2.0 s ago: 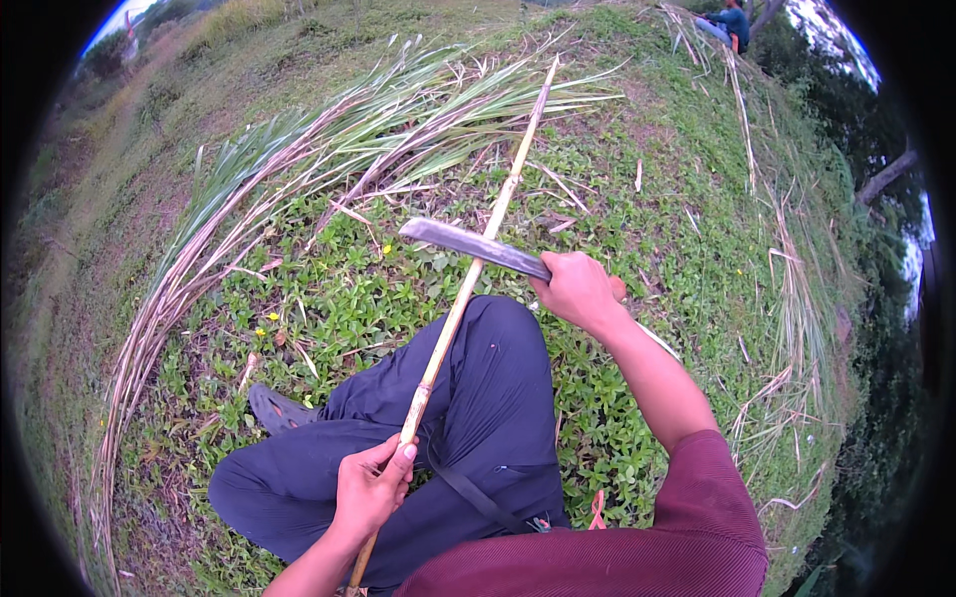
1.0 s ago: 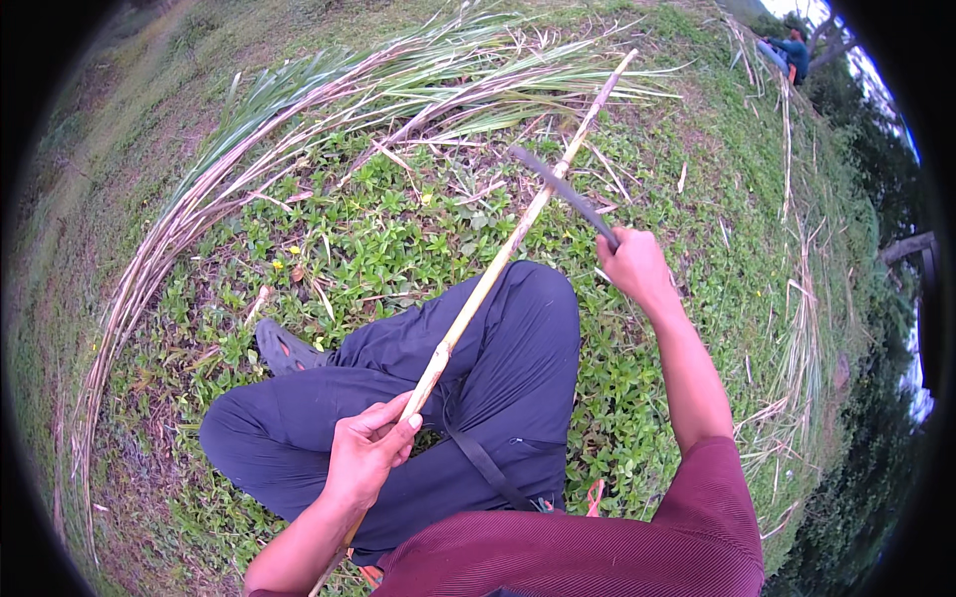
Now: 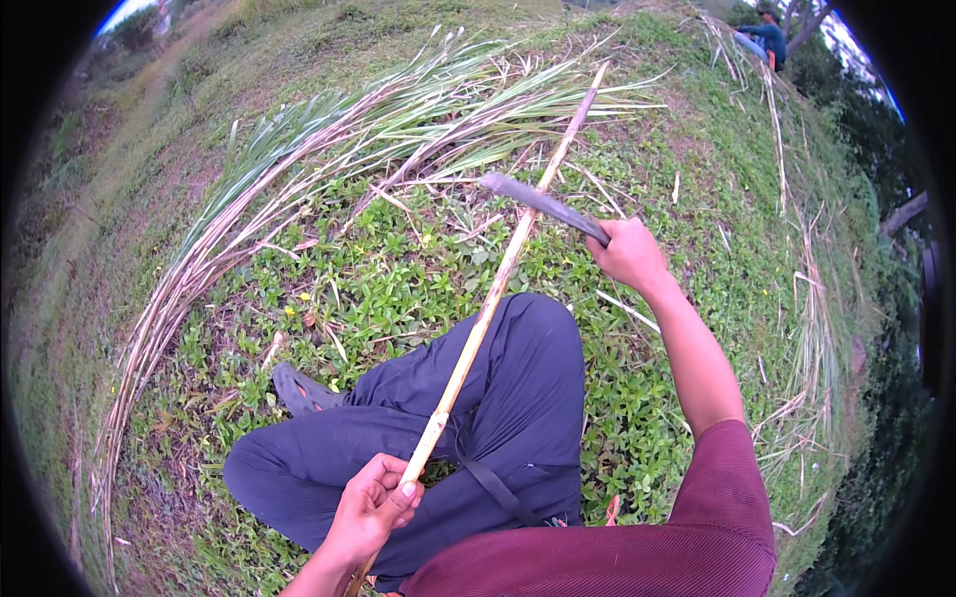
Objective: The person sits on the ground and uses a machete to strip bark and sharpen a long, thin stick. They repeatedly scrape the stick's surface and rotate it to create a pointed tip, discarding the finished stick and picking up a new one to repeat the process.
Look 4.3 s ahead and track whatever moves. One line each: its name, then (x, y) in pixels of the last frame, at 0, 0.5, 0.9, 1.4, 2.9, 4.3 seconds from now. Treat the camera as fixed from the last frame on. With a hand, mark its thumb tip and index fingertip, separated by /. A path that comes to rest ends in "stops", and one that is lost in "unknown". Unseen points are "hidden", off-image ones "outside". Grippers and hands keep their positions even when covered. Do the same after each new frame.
long pale cane stick: (481, 325) (503, 304) (421, 228) (146, 20) (342, 424) (457, 312)
machete with wooden handle: (565, 213) (589, 164) (662, 189) (598, 279) (585, 265) (564, 295)
left hand: (414, 481)/(418, 475) (412, 493)/(425, 484) (311, 477)/(327, 469) (77, 122)/(87, 97) (403, 464)/(373, 418) (455, 341)/(447, 340)
right hand: (594, 237)/(600, 237) (612, 187)/(617, 186) (648, 210)/(648, 221) (593, 305)/(597, 316) (573, 282)/(579, 283) (574, 326)/(587, 325)

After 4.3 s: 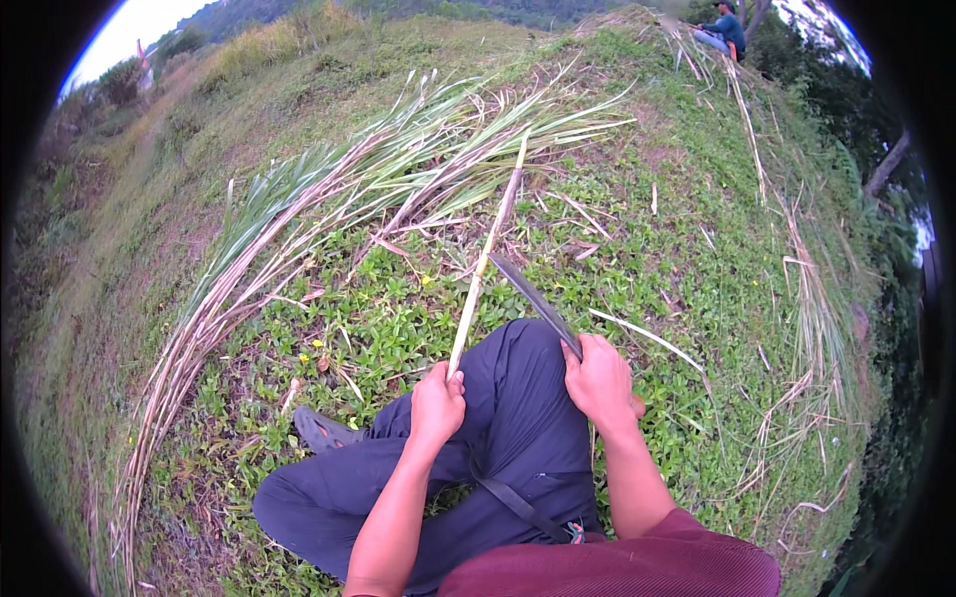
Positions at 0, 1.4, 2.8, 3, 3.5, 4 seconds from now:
long pale cane stick: (459, 346) (514, 336) (487, 379) (485, 371) (473, 386) (480, 364)
machete with wooden handle: (553, 318) (595, 207) (523, 337) (519, 343) (511, 327) (504, 337)
left hand: (460, 373)/(452, 373) (472, 519)/(469, 523) (437, 493)/(452, 497) (446, 483)/(460, 492) (441, 474)/(455, 498) (441, 482)/(449, 512)
right hand: (566, 344)/(578, 342) (588, 234)/(596, 245) (544, 324)/(560, 336) (543, 331)/(558, 343) (534, 342)/(548, 336) (528, 343)/(543, 344)

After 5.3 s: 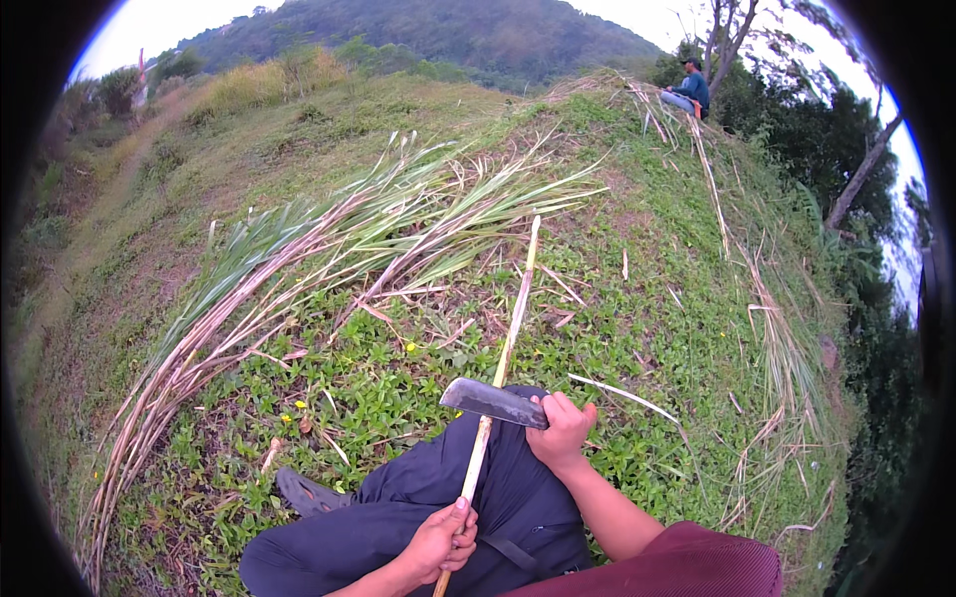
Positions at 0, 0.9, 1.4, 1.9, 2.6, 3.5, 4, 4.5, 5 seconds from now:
long pale cane stick: (485, 422) (470, 433) (471, 425) (476, 408) (454, 450) (423, 450) (421, 431) (439, 435) (289, 501)
machete with wooden handle: (512, 407) (519, 418) (510, 417) (496, 392) (496, 357) (484, 345) (480, 322) (506, 288) (541, 370)
left hand: (462, 497)/(470, 526) (448, 497)/(457, 524) (449, 490)/(454, 521) (452, 487)/(458, 517) (430, 546)/(436, 573) (391, 549)/(408, 570) (378, 536)/(401, 565) (390, 544)/(407, 574) (303, 482)/(308, 492)
right hand: (536, 403)/(547, 418) (536, 404)/(548, 421) (533, 402)/(546, 421) (515, 407)/(526, 404) (533, 348)/(536, 348) (515, 353)/(521, 351) (515, 337)/(519, 337) (536, 308)/(539, 313) (554, 349)/(561, 349)

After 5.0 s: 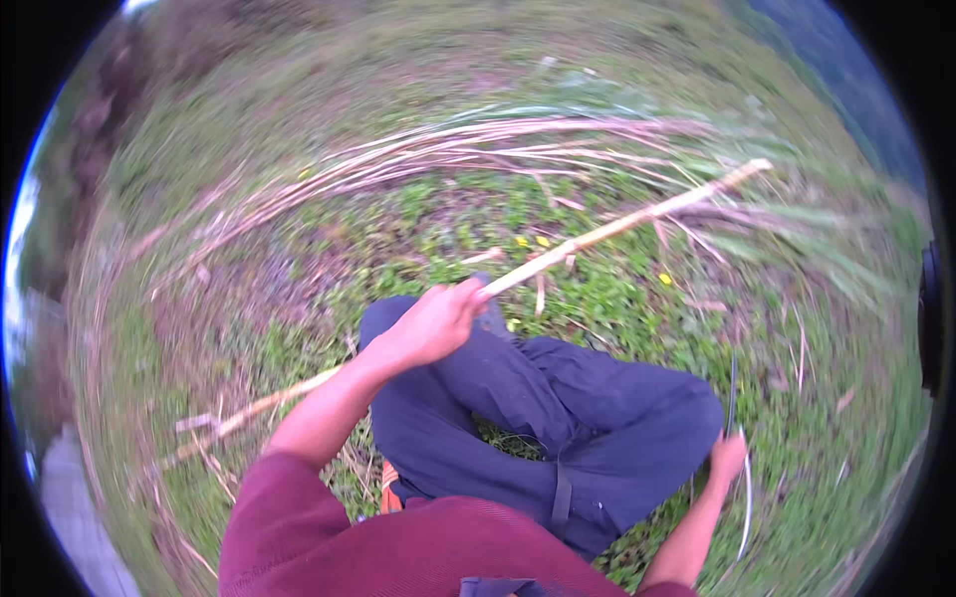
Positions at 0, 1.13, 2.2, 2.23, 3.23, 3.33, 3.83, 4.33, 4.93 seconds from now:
long pale cane stick: (478, 296) (322, 427) (619, 397) (631, 392) (629, 350) (645, 351) (754, 339) (595, 355) (547, 375)
machete with wooden handle: (732, 406) hidden (719, 405) (719, 405) (717, 428) (719, 434) (730, 466) (733, 480) (720, 409)
left hand: (505, 293)/(499, 303) (354, 442)/(319, 425) (399, 494)/(381, 488) (409, 492)/(396, 483) (495, 426)/(488, 427) (510, 423)/(503, 422) (766, 340)/(759, 329) (407, 384)/(409, 326) (361, 383)/(350, 381)
right hand: (755, 403)/(758, 408) (729, 276)/(726, 250) (748, 289)/(756, 284) (745, 290)/(753, 285) (706, 468)/(722, 469) (703, 468)/(719, 472) (705, 487)/(700, 505) (708, 499)/(696, 514) (686, 449)/(688, 457)

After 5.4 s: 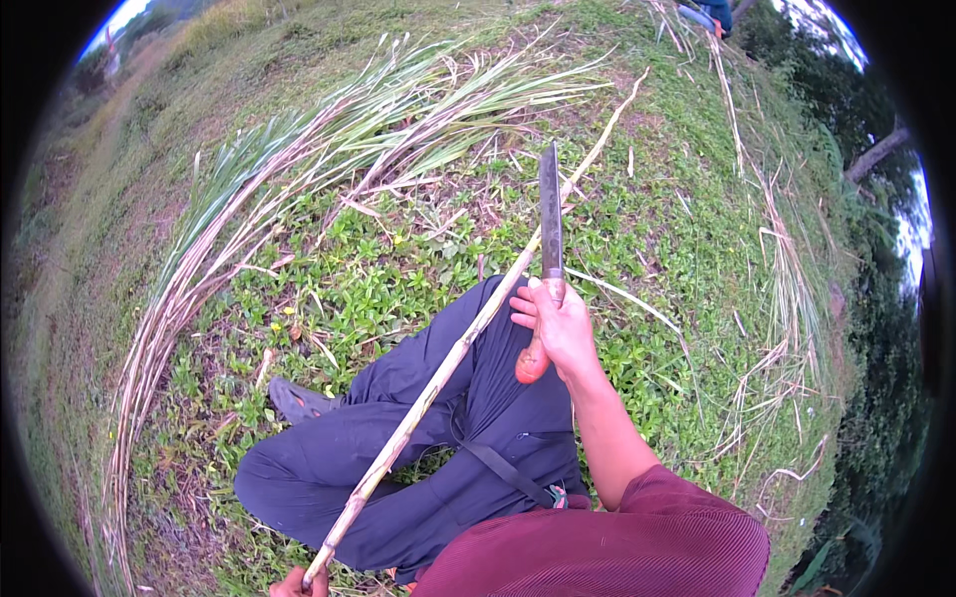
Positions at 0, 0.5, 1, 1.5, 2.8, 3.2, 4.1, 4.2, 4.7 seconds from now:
long pale cane stick: (471, 336) (504, 320) (456, 231) (441, 255) (372, 312) (367, 335) (378, 318) (377, 320) (372, 328)
machete with wooden handle: (551, 246) (566, 237) (616, 208) (454, 317) (383, 365) (409, 306) (407, 335) (404, 334) (484, 224)
left hand: (319, 570)/(312, 580) outside (350, 415)/(365, 438) (373, 360)/(388, 368) (330, 401)/(327, 379) (344, 399)/(337, 383) (342, 405)/(335, 388) (339, 410)/(332, 392) (322, 431)/(314, 414)
right hand: (533, 279)/(528, 285) (528, 274)/(523, 273) (580, 251)/(586, 255) (486, 363)/(498, 356) (440, 376)/(458, 354) (463, 335)/(480, 322) (470, 349)/(482, 331) (475, 331)/(488, 314) (526, 244)/(543, 241)

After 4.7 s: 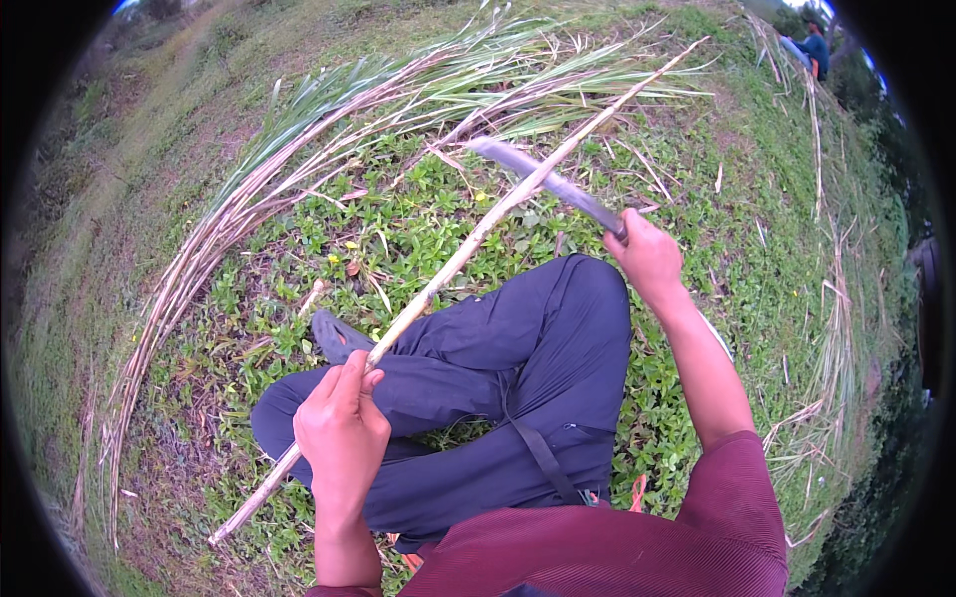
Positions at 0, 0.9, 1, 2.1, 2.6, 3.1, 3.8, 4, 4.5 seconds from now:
long pale cane stick: (445, 275) (457, 248) (458, 250) (464, 227) (487, 255) (525, 241) (532, 252) (547, 257) (568, 255)
machete with wooden handle: (575, 197) (550, 223) (540, 226) (547, 197) (615, 175) (629, 178) (606, 205) (612, 209) (538, 263)
left hand: (365, 375)/(360, 354) (338, 382)/(337, 383) (338, 380)/(338, 381) (310, 402)/(301, 391) (340, 403)/(335, 412) (365, 407)/(368, 431) (405, 417)/(396, 448) (419, 457)/(392, 480) (382, 565)/(376, 569)
right hand: (613, 228)/(630, 229) (593, 252)/(611, 252) (591, 246)/(608, 243) (587, 222)/(603, 218) (626, 210)/(639, 215) (635, 213)/(647, 220) (630, 238)/(643, 238) (629, 259)/(638, 257) (579, 305)/(581, 297)

